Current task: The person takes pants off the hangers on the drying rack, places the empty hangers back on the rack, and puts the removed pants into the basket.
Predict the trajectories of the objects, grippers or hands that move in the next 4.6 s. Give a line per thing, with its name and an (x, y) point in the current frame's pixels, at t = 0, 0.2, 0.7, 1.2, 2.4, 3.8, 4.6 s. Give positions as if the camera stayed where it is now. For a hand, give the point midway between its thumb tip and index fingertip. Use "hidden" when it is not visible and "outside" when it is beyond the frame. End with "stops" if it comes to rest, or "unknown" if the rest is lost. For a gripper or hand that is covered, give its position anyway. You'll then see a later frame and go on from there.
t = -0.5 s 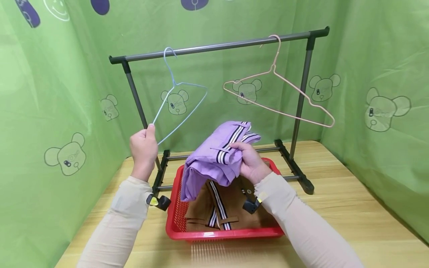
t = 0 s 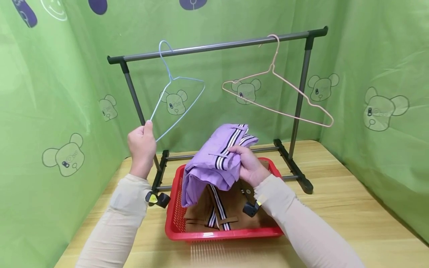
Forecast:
purple pants with striped waistband: (214, 162) (214, 163) (213, 164) (211, 170) (222, 179) (228, 186) (228, 190)
left hand: (161, 129) (161, 127) (163, 123) (166, 121) (170, 121) (171, 122) (178, 121)
right hand: (237, 146) (237, 147) (235, 149) (231, 154) (244, 164) (254, 180) (258, 189)

